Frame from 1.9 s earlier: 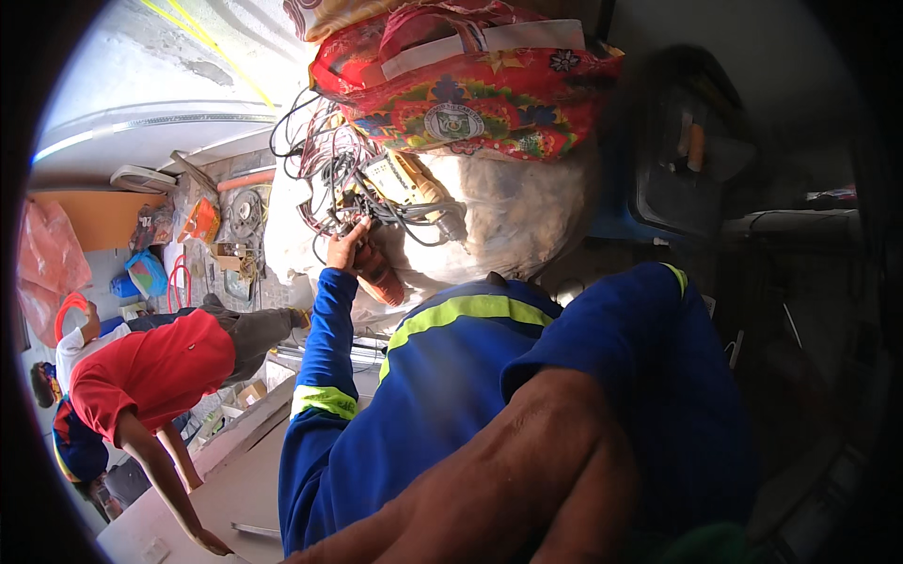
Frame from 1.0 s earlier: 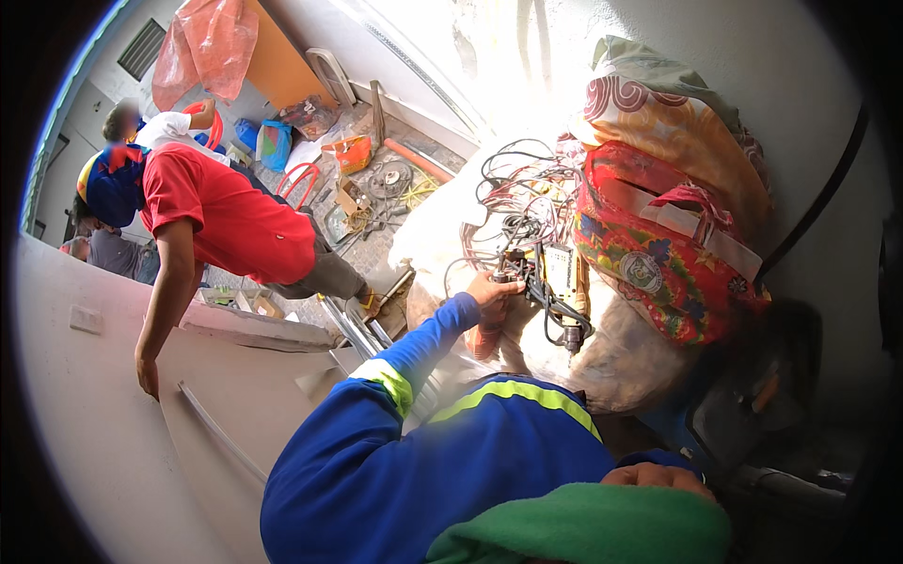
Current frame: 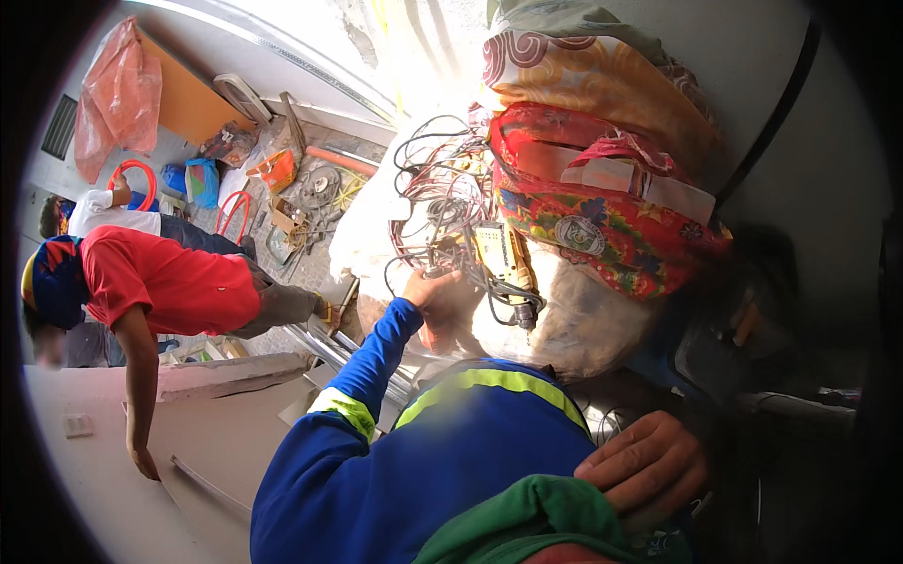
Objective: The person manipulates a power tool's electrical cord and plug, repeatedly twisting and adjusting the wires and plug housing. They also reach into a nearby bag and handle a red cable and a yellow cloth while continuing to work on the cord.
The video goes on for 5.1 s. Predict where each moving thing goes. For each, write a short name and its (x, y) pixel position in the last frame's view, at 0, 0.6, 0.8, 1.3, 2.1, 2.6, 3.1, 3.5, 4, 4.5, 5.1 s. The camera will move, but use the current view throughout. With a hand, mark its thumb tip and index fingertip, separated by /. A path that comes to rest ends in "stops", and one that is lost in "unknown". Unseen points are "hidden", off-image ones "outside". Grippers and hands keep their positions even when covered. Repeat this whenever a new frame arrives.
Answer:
red floral tote bag: (600, 200) (576, 206) (578, 229) (560, 235) (571, 244) (577, 233) (565, 222) (590, 245) (602, 236) (603, 222) (600, 215)
yellow cloth: hidden (659, 178) (659, 178) (618, 187) (627, 181) (659, 168) (633, 111) (630, 189) (630, 199) (631, 208) (626, 208)
flat dark grey plate: hidden (612, 221) (612, 232) (596, 239) stops
right hand: (629, 507)/(611, 508) (678, 283)/(694, 256) (671, 303)/(685, 272) (643, 249)/(635, 230) (641, 212)/(638, 184) (673, 204)/(653, 169) (647, 231)/(638, 170) (636, 265)/(628, 240) (648, 273)/(642, 250) (667, 265)/(660, 244) (676, 258)/(680, 243)

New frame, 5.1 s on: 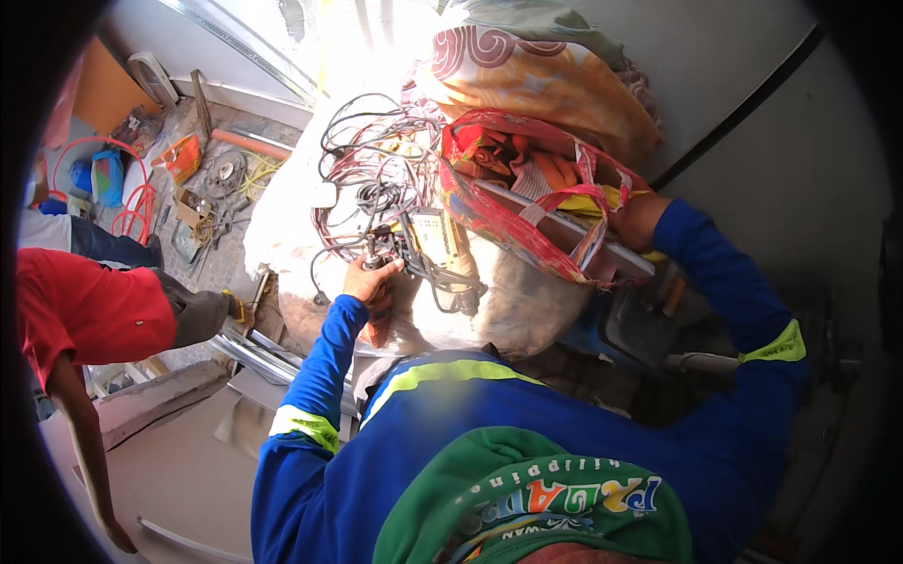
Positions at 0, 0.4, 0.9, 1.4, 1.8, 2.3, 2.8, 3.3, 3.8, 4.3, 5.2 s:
red floral tote bag: (539, 200) (539, 204) (537, 204) (532, 203) (541, 199) (530, 196) (512, 216) (497, 233) (508, 235) (508, 240) (500, 208)
yellow cloth: (600, 204) (627, 227) (625, 230) (553, 298) stops
orange and white work glove: (545, 173) (545, 173) (545, 173) (545, 173) (545, 173) (545, 173) (545, 173) (536, 179) (527, 184) (517, 191) (496, 212)
claw hammer with wooden handle: hidden hidden hidden hidden (566, 186) (545, 180) (554, 205) hidden hidden hidden (518, 237)
right hand: (618, 242)/(619, 228) (610, 233)/(609, 204) (626, 236)/(627, 227) (578, 208)/(586, 205) (592, 193)/(598, 182) (575, 187)/(567, 172) (577, 214)/(563, 195) (473, 195)/(458, 180) (502, 179)/(503, 173) (546, 214)/(531, 189) (521, 259)/(505, 212)

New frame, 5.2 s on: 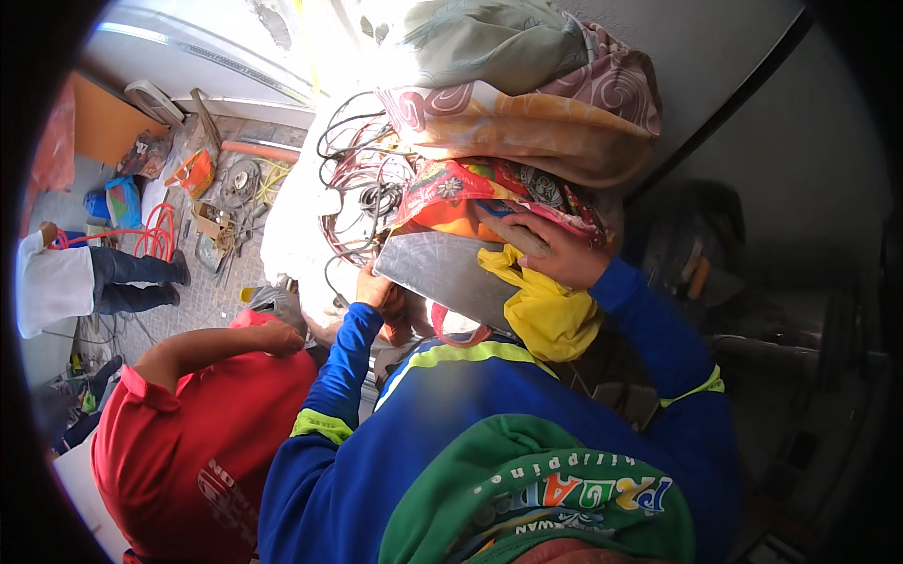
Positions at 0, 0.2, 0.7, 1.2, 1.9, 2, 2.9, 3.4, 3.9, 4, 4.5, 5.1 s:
red floral tote bag: (494, 204) (494, 211) (488, 210) (500, 213) (501, 218) (500, 219) (479, 197) (485, 186) (497, 213) (496, 215) (498, 215) (489, 214)
orange and white work glove: (491, 214) (491, 214) (494, 194) (466, 234) (441, 279) stops
claw hammer with wooden handle: (515, 234) hidden hidden hidden hidden hidden hidden (551, 201) (514, 247) (509, 240) (483, 236) (413, 296)
left hand: (399, 264)/(392, 256) (403, 267)/(394, 258) (406, 258)/(395, 254) (402, 258)/(394, 252) (394, 262)/(392, 254) (397, 263)/(391, 252) (397, 262)/(394, 254) (396, 260)/(395, 253) (393, 257)/(391, 249) (393, 256)/(390, 247) (403, 261)/(393, 251) (400, 256)/(393, 226)
right hand: (521, 256)/(498, 209) (516, 247)/(493, 216) (485, 172)/(483, 163) (485, 246)/(475, 235) (554, 291)/(549, 256) (534, 273)/(527, 239) (524, 230)/(500, 208) (546, 223)/(524, 199) (527, 276)/(493, 225) (532, 274)/(492, 230) (546, 273)/(530, 248) (502, 304)/(469, 268)

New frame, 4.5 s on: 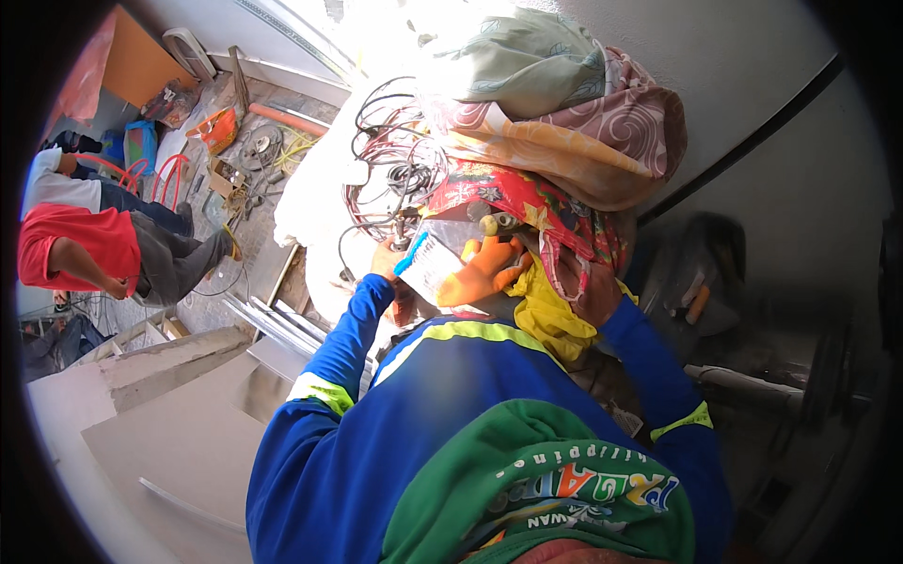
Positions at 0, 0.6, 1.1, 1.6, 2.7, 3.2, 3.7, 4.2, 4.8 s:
red floral tote bag: (525, 211) (521, 205) (521, 205) (521, 205) (521, 205) (518, 211) (564, 220) (518, 208) (523, 212)
yellow cloth: (553, 313) (553, 313) (553, 313) (553, 313) (580, 288) (588, 284) (588, 284) (588, 284) (572, 309)
flat dark grey plate: (454, 243) (454, 243) (454, 243) (454, 243) (454, 243) (468, 247) (492, 222) (482, 262) (482, 262)
orange and white work glove: (460, 271) (460, 271) (460, 271) (460, 271) (460, 271) (460, 271) (460, 271) (456, 231) (530, 228)
claw hammer with wooden handle: (508, 228) (442, 266) (487, 44) (577, 94) (597, 102) stops
left hand: (417, 247)/(408, 237) (417, 241)/(415, 210) (414, 248)/(403, 236) (418, 249)/(405, 238) (414, 249)/(407, 240) (414, 248)/(404, 237) (426, 243)/(413, 246) stops
right hand: (561, 275)/(550, 248) (521, 293)/(498, 250) (603, 122)/(574, 60) (594, 128)/(588, 104) (547, 337)/(539, 299) (487, 324)/(489, 308) (558, 304)/(565, 300) (490, 261)/(483, 230) (534, 239)/(543, 215)

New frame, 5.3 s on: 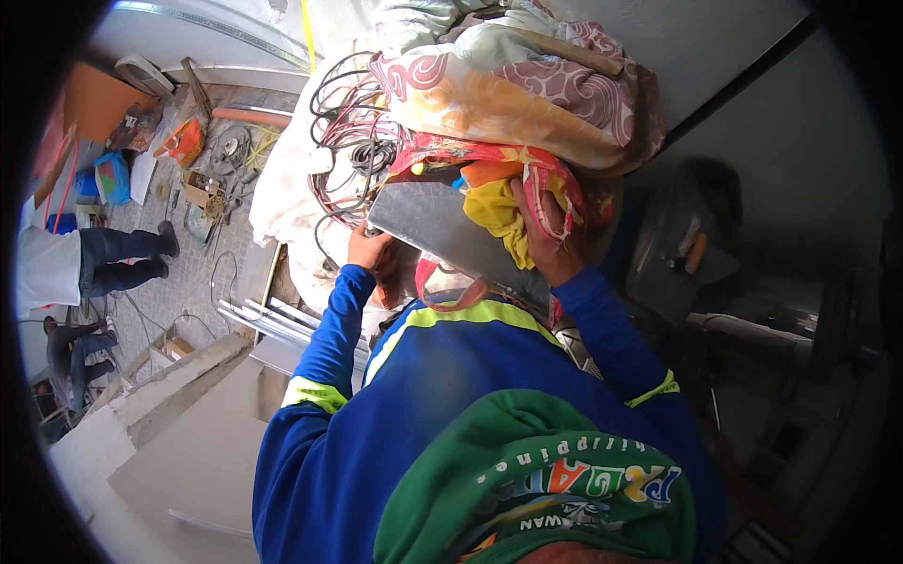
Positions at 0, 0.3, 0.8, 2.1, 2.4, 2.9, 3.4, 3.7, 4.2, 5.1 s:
orange corded power tool: (385, 271) (385, 272) (380, 275) (389, 256) (390, 252) (386, 251) (389, 249) (387, 249) (354, 279) (354, 247)
red floral tote bag: (501, 176) (498, 185) (498, 212) (539, 133) (531, 151) (524, 154) (537, 163) stops
yellow cloth: (505, 219) (529, 221) (591, 151) stops
claw hammer with wooden handle: (562, 48) (562, 48) (562, 48) (562, 48) (562, 48) (562, 48) (558, 31) (537, 28) outside (442, 220)
left hand: (396, 229)/(386, 223) (398, 227)/(388, 223) (380, 225)/(373, 217) (406, 218)/(390, 212) (408, 220)/(395, 215) (405, 221)/(387, 216) (407, 221)/(379, 211) (409, 230)/(387, 217) (365, 246)/(359, 228) (376, 226)/(360, 218)
right hand: (531, 214)/(524, 182) (537, 211)/(543, 181) (543, 304)/(560, 264) (647, 85)/(649, 57) (629, 132)/(654, 109) (582, 184)/(601, 146) (566, 33)/(575, 27) (564, 40)/(567, 23) (667, 65)/(670, 44) (448, 278)/(462, 250)

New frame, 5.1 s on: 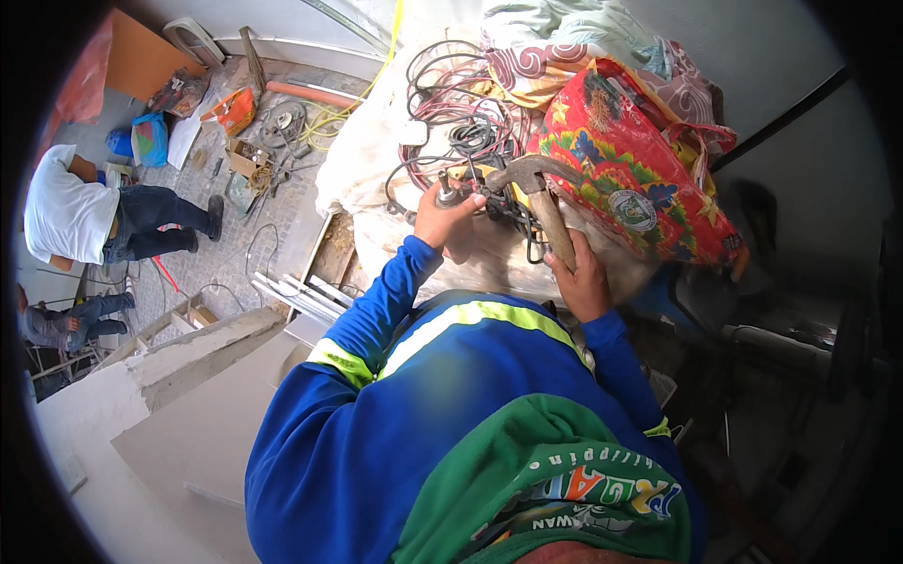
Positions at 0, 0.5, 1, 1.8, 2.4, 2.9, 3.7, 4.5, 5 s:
orange corded power tool: (454, 219) (454, 212) (449, 222) (480, 166) (443, 185) (445, 182) (469, 175) stops
claw hammer with wooden handle: (543, 204) (538, 207) (522, 227) (559, 219) (517, 212) (503, 201) (559, 205) (539, 226) (535, 202)
left hand: (481, 200)/(464, 192) (471, 198)/(471, 184) (461, 200)/(473, 185) (505, 131)/(508, 139) (458, 151)/(473, 154) (451, 139)/(471, 142) (475, 135)/(491, 143) (479, 141)/(489, 145) (462, 138)/(487, 141)
right hand: (550, 257)/(564, 232) (542, 258)/(558, 232) (530, 273)/(543, 248) (537, 260)/(550, 248) (490, 244)/(528, 229) (494, 236)/(519, 212) (544, 239)/(559, 223) (536, 254)/(551, 236) (559, 244)/(565, 207)

